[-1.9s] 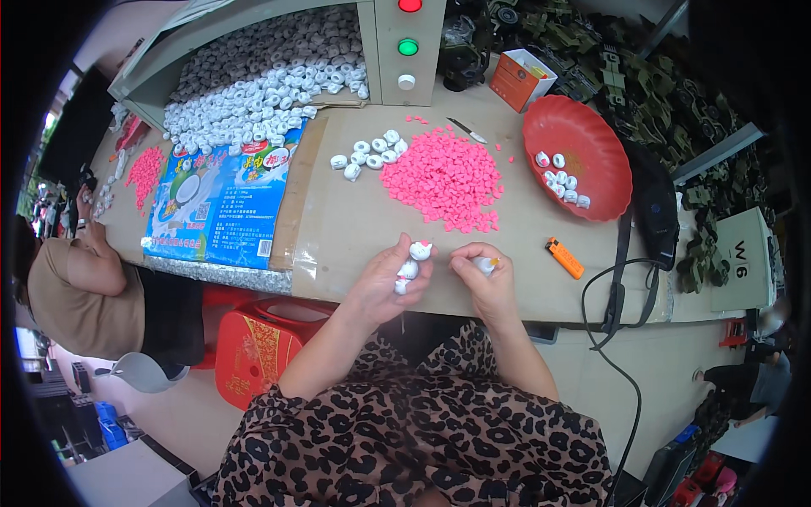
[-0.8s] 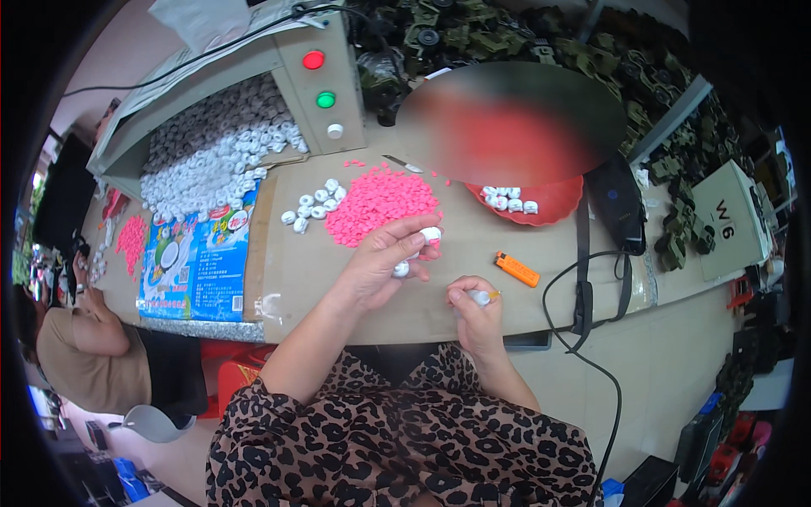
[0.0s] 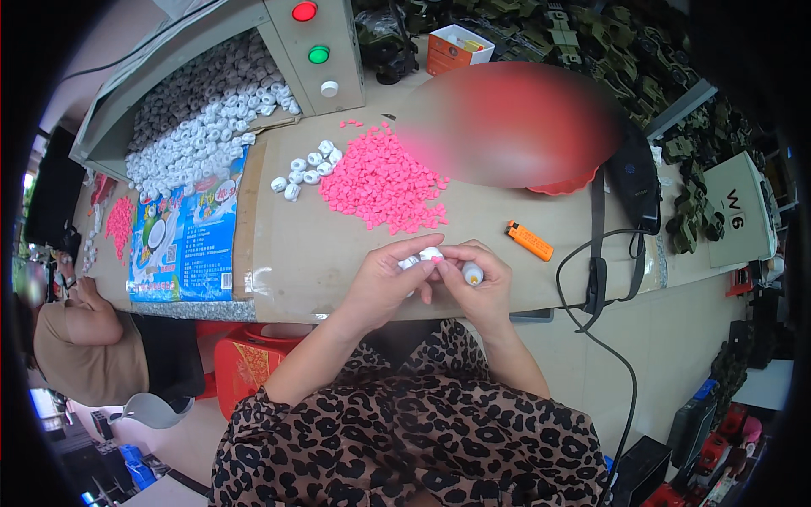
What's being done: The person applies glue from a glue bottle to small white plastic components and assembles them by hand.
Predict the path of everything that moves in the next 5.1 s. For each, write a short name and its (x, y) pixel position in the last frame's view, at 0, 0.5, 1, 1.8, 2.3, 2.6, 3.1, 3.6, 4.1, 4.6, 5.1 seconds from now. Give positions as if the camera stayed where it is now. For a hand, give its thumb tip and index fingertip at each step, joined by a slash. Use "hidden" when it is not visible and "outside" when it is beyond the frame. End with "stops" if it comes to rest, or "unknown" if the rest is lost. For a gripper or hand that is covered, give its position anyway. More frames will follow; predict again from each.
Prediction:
small glue bottle with yellow nozzle: (473, 274) (454, 281) (451, 281) (496, 247) (481, 237) (461, 236) (428, 234) (424, 247) stops
bunch of white plastic components with pink inserts: (421, 259) (409, 264) (409, 262) (456, 178) (482, 133) stops
white plastic component: (291, 191) (291, 191) (291, 191) (291, 191) (296, 195) (299, 197) (360, 247) stops
right hand: (445, 268)/(443, 250) (429, 272)/(431, 259) (428, 271)/(431, 259) (488, 252)/(502, 231) (492, 244)/(493, 223) (470, 242)/(474, 219) (444, 229)/(443, 217) (425, 252)/(434, 235) (421, 252)/(432, 235) stops

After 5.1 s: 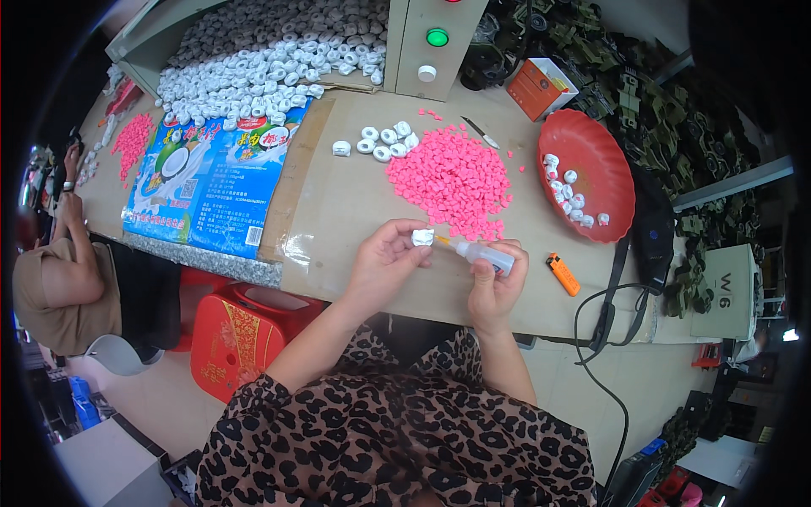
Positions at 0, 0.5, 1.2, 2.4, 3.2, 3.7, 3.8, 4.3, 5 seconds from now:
small glue bottle with yellow nozzle: (484, 256) (484, 257) (521, 246) (490, 240) (469, 252) (466, 253) (465, 249) (464, 256) (464, 258)
small pink plastic insert: hidden hidden hidden (455, 232) (442, 241) (434, 246) stops
left hand: (428, 250)/(428, 229) (427, 249)/(427, 227) (426, 249)/(428, 229) (428, 248)/(433, 229) (429, 260)/(439, 242) stops
right hand: (482, 262)/(496, 247) (482, 262)/(494, 248) (511, 252)/(528, 234) (464, 241)/(468, 236) (440, 254)/(444, 249) stops

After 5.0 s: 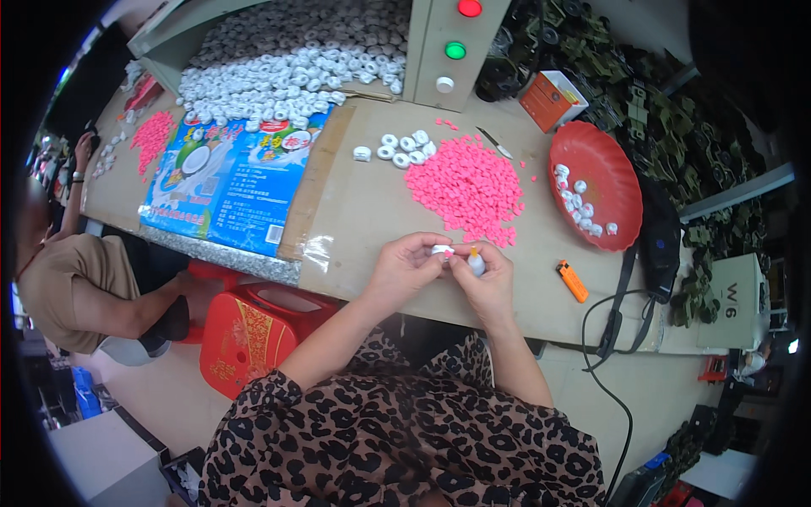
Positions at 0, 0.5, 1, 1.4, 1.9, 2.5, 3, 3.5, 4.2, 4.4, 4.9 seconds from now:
small glue bottle with yellow nozzle: (476, 262) (486, 245) (510, 248) (502, 261) (495, 262) (494, 263) (494, 267) (494, 265) (493, 265) (512, 261) (534, 252)
white plastic component: (441, 251) (417, 251) (393, 252) (414, 260) stops
white plastic component: (362, 153) (364, 154) (423, 238) (436, 247) stops
left hand: (443, 257)/(451, 242) (369, 141)/(355, 149) (426, 249)/(423, 229) (443, 261)/(440, 240) stops
right hand: (451, 261)/(455, 253) (482, 247)/(487, 228) (511, 254)/(517, 239) (509, 266)/(512, 253) (498, 268)/(504, 256) (493, 268)/(503, 255) (488, 273)/(504, 259) (489, 271)/(505, 258) (490, 270)/(503, 258) (507, 265)/(518, 255) (540, 255)/(544, 238)

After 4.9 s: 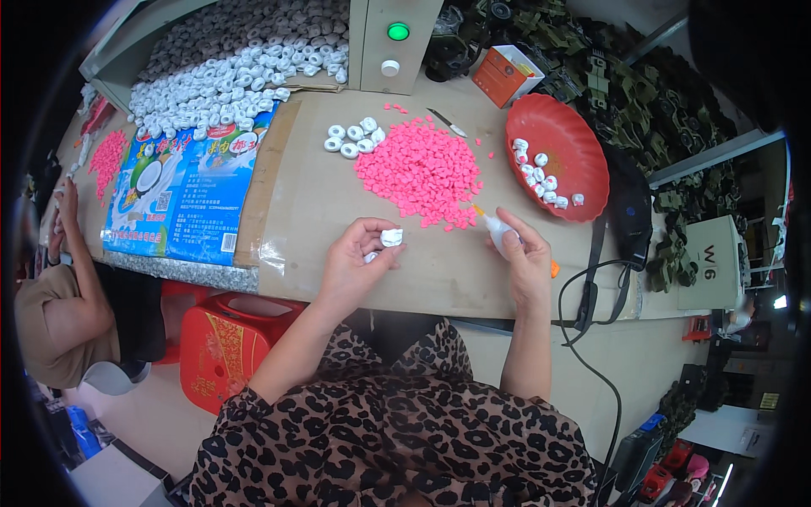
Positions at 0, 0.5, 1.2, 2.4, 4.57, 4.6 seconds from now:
small glue bottle with yellow nozzle: (498, 231) (487, 234) (483, 241) (448, 255) (433, 258) (435, 257)
white plastic component: (392, 237) (391, 238) (410, 242) (404, 248) (395, 245) (397, 244)
small pink plastic insert: hidden (459, 226) (446, 242) (410, 253) (400, 250) (402, 249)
left hand: (399, 251)/(395, 230) (399, 251)/(394, 232) (413, 255)/(416, 231) (406, 260)/(415, 238) stops
right hand: (504, 234)/(507, 216) (472, 231)/(483, 229) (455, 245)/(454, 240) (417, 255)/(416, 245) (409, 255)/(409, 250) (411, 253)/(410, 248)

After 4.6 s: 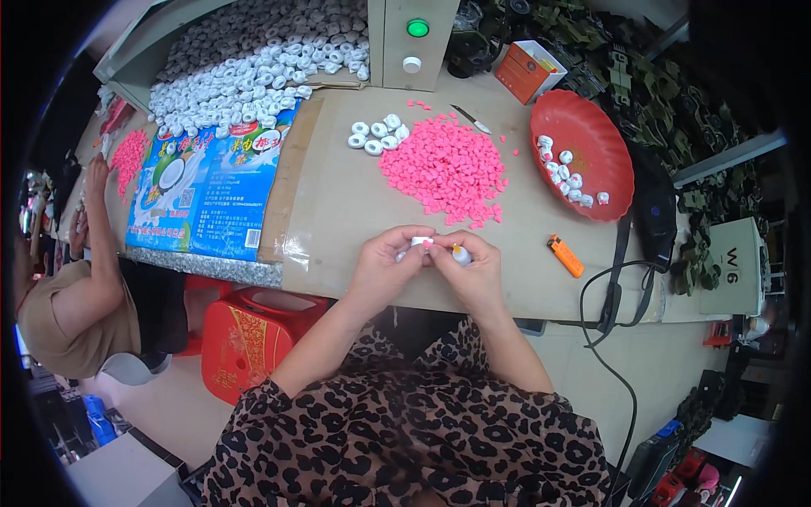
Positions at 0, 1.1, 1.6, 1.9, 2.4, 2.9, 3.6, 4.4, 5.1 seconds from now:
small glue bottle with yellow nozzle: (460, 255) (463, 257) (460, 257) (471, 251) (473, 237) (480, 226) (510, 231) (495, 248) (491, 248)
white plastic component: (400, 256) (404, 257) (402, 254) (394, 250) hidden hidden (401, 238) (405, 250) (405, 251)
white plastic component: (422, 241) (422, 242) (421, 241) (404, 225) hidden hidden hidden hidden hidden
white plastic component: (356, 141) (356, 141) (356, 141) (356, 141) (362, 138) (359, 142) (424, 226) (430, 240) (429, 240)
small pink plastic insert: (427, 246) (428, 247) (426, 246) (404, 222) hidden hidden hidden hidden hidden
left hand: (426, 248)/(435, 234) (431, 252)/(439, 230) (429, 249)/(439, 230) (408, 221)/(418, 211) (365, 136)/(346, 139) (361, 149)/(351, 139) (432, 238)/(431, 217) (436, 253)/(434, 230) unknown
right hand: (436, 250)/(436, 245) (437, 252)/(437, 243) (437, 253)/(435, 244) (446, 251)/(454, 233) (471, 240)/(473, 219) (484, 232)/(489, 219) (523, 234)/(518, 220) (502, 254)/(503, 239) (497, 255)/(501, 237)

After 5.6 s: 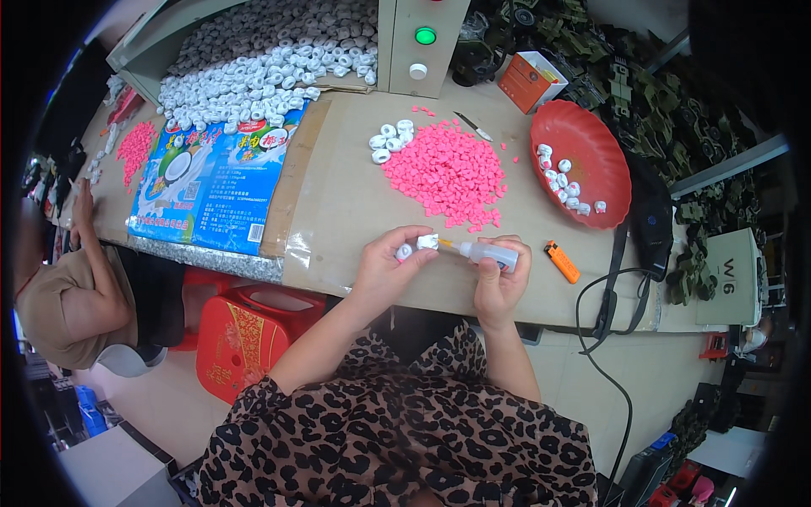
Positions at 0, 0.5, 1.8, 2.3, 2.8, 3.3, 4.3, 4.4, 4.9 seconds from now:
small glue bottle with yellow nozzle: (488, 255) (490, 253) (522, 241) (486, 234) (500, 250) (488, 251) (469, 264) stops
white plastic component: (428, 242) (426, 240) (435, 238) (428, 236) (440, 244) (442, 256) (430, 246) stops
small pink plastic insert: hidden hidden (474, 229) (467, 229) (458, 253) (450, 260) (436, 252) stops
left hand: (433, 255)/(432, 235) (431, 254)/(430, 234) (438, 248)/(440, 232) (430, 246)/(434, 230) (441, 256)/(447, 236) (445, 270)/(452, 250) (433, 255)/(445, 238) stops
right hand: (486, 261)/(499, 245) (489, 259)/(500, 245) (506, 239)/(513, 224) (476, 234)/(486, 228) (469, 251)/(471, 247) (456, 262)/(463, 255) (443, 258)/(443, 248) stops

